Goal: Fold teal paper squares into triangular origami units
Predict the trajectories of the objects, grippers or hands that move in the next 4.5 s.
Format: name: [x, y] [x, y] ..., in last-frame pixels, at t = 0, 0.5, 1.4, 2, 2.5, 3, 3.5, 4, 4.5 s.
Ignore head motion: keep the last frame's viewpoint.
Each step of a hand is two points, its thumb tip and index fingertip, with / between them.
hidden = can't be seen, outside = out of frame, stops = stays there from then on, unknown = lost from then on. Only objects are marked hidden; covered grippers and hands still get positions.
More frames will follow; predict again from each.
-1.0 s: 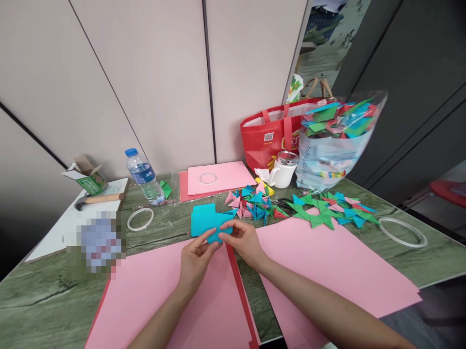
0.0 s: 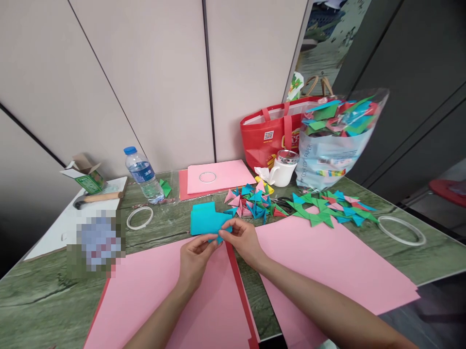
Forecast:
teal paper folded into a triangle: [221, 228] [220, 228] [220, 239] [214, 235] [215, 230] [215, 228] [216, 230] [216, 230] [219, 228]
left hand: [219, 243]/[217, 236] [217, 242]/[215, 234] [212, 249]/[216, 246] [206, 233]/[209, 224] [210, 237]/[209, 222] [214, 240]/[211, 223] stops
right hand: [221, 232]/[223, 231] [220, 240]/[221, 224] [227, 224]/[224, 223] [223, 234]/[214, 232] [217, 244]/[218, 241] [216, 237]/[223, 233] [216, 237]/[224, 235] [216, 238]/[223, 237] [217, 236]/[225, 216]

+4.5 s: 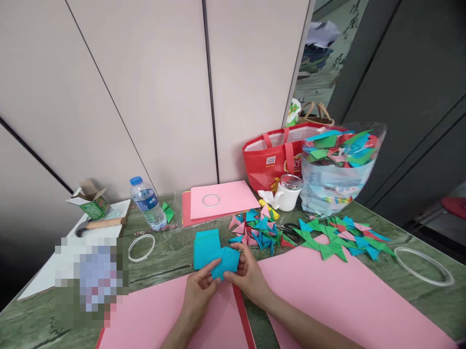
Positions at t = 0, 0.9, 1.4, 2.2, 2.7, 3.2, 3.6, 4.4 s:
teal paper folded into a triangle: [226, 263] [222, 267] [222, 271] [223, 271] [223, 266] stops
left hand: [222, 278]/[220, 258] [217, 273]/[210, 247] [216, 273]/[218, 257] stops
right hand: [225, 274]/[232, 249] [230, 271]/[224, 265] [238, 274]/[226, 268] [228, 291]/[230, 283] [228, 276]/[234, 273] [229, 278]/[228, 267] [229, 277]/[227, 268] [235, 274]/[228, 262]

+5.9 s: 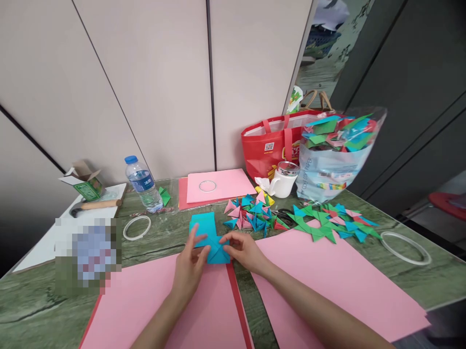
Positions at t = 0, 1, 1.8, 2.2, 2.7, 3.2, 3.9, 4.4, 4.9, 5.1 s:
teal paper folded into a triangle: [217, 251] [217, 250] [217, 248] [217, 245] [218, 242] [218, 241] [215, 238] [217, 238] [216, 242] [214, 242]
left hand: [208, 247]/[196, 224] [215, 253]/[214, 242] [214, 249]/[214, 253] [211, 252]/[212, 243] [211, 254]/[214, 247] [214, 255]/[215, 250] [214, 252]/[211, 244] [213, 251]/[210, 244] [214, 251]/[209, 240] [213, 250]/[209, 246]
right hand: [223, 248]/[220, 244] [221, 252]/[218, 240] [223, 247]/[224, 244] [225, 246]/[222, 244] [221, 258]/[220, 252] [219, 257]/[220, 250] [218, 251]/[226, 244] [219, 248]/[227, 236] [216, 252]/[220, 249] [216, 252]/[221, 250]

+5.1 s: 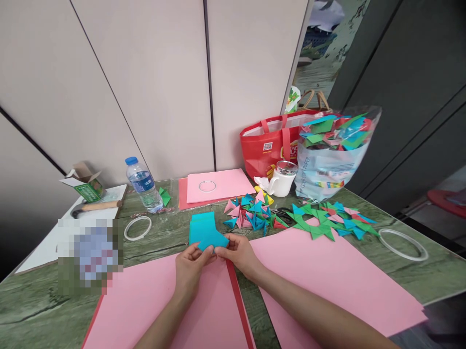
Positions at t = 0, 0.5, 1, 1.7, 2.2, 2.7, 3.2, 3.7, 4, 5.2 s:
teal paper folded into a triangle: [214, 240] [215, 243] [215, 243] [209, 246] [216, 246] [215, 246] [217, 251] [216, 258] [216, 257] [211, 257]
left hand: [214, 248]/[210, 245] [215, 251]/[212, 251] [217, 252]/[215, 255] [205, 243]/[195, 231] [213, 250]/[210, 241] [213, 252]/[212, 245] [214, 251]/[211, 249] [213, 249]/[211, 258] [217, 253]/[213, 256] [212, 249]/[211, 261]
right hand: [217, 250]/[221, 249] [215, 251]/[221, 251] [219, 251]/[220, 246] [217, 264]/[209, 250] [220, 254]/[217, 242] [219, 250]/[216, 246] [218, 247]/[217, 245] [219, 253]/[214, 250] [217, 252]/[217, 254] [215, 260]/[215, 254]

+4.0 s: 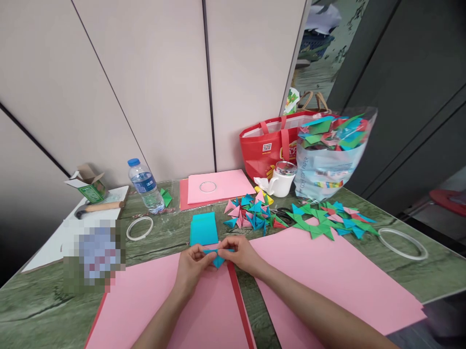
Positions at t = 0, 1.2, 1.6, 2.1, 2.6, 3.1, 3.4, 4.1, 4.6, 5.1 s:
teal paper folded into a triangle: [216, 257] [211, 256] [215, 247] [216, 249] [217, 250] [214, 253] [213, 251] [281, 240] hidden hidden
left hand: [217, 253]/[213, 256] [212, 249]/[211, 260] [217, 255]/[216, 247] [217, 255]/[218, 253] [217, 254]/[217, 248] [214, 254]/[215, 259] [211, 251]/[214, 245] [204, 249]/[206, 239] [196, 251]/[206, 244] [198, 246]/[204, 243]
right hand: [217, 252]/[218, 254] [215, 259]/[215, 253] [219, 250]/[220, 246] [219, 251]/[218, 253] [220, 252]/[218, 249] [216, 258]/[217, 255] [220, 256]/[227, 266] [224, 245]/[220, 243] [257, 248]/[260, 241] [233, 242]/[230, 232]

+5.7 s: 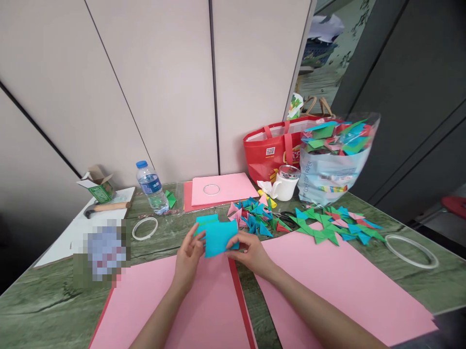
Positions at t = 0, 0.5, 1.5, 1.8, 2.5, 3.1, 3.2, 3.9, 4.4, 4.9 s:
teal paper square: [221, 238] [224, 244] [223, 253] stops
left hand: [202, 241]/[199, 224] [220, 256]/[212, 229] [217, 251]/[219, 247] [216, 250]/[217, 251] [216, 249]/[216, 251] [217, 249]/[217, 253] [217, 250]/[217, 253] [217, 249]/[217, 253] [218, 252]/[215, 241] [220, 257]/[218, 245]
right hand: [223, 255]/[227, 251] [228, 243]/[231, 236] [224, 251]/[225, 246] [225, 250]/[222, 244] [224, 249]/[222, 245] [224, 249]/[222, 245] [224, 249]/[222, 245] [224, 249]/[221, 244] [224, 249]/[224, 245] [225, 249]/[227, 242]

